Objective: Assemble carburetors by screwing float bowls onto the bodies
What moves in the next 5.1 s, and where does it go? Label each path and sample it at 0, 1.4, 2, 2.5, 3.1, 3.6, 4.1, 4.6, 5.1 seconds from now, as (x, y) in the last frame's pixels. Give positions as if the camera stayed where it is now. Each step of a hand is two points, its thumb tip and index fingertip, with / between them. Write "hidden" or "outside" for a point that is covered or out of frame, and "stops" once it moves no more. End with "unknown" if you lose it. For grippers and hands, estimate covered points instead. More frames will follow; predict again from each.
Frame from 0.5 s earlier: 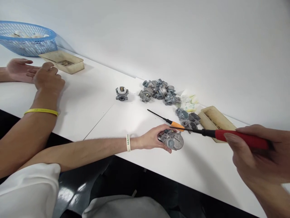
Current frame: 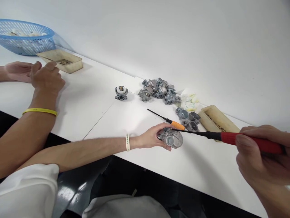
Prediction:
grey metal carburetor with float bowl: (171, 138) (165, 130) (164, 130) (165, 130) (164, 133) (165, 121) (166, 123) stops
red-handled screwdriver: (223, 137) (208, 132) (204, 139) (205, 143) (205, 147) (244, 166) (213, 157) (212, 155) (218, 144)
left hand: (172, 152)/(176, 129) (171, 138)/(171, 122) (167, 136)/(169, 122) (165, 135)/(169, 122) (164, 133)/(170, 122) (167, 131)/(165, 114) (167, 134)/(165, 114) (170, 139)/(169, 119) (169, 134)/(167, 118)
right hand: (232, 128)/(239, 134) (219, 137)/(219, 128) (220, 137)/(221, 145) unknown

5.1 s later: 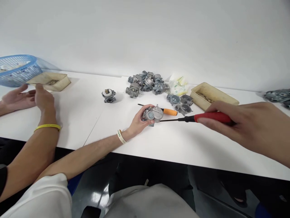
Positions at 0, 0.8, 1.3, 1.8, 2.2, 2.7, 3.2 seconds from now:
grey metal carburetor with float bowl: (153, 114) (152, 114) (154, 117) (157, 121) (158, 122) (159, 123) (158, 120)
red-handled screwdriver: (195, 119) (192, 108) (188, 102) (193, 97) (190, 98) (193, 103) (196, 109)
left hand: (156, 122)/(153, 107) (156, 116)/(153, 108) (156, 113)/(158, 116) (152, 131)/(162, 123) (152, 122)/(164, 127) (152, 123)/(164, 128) (161, 129)/(159, 112)
right hand: (203, 122)/(209, 118) (195, 104)/(199, 100) (195, 82)/(200, 102) (192, 84)/(197, 88) (190, 84)/(201, 91) unknown

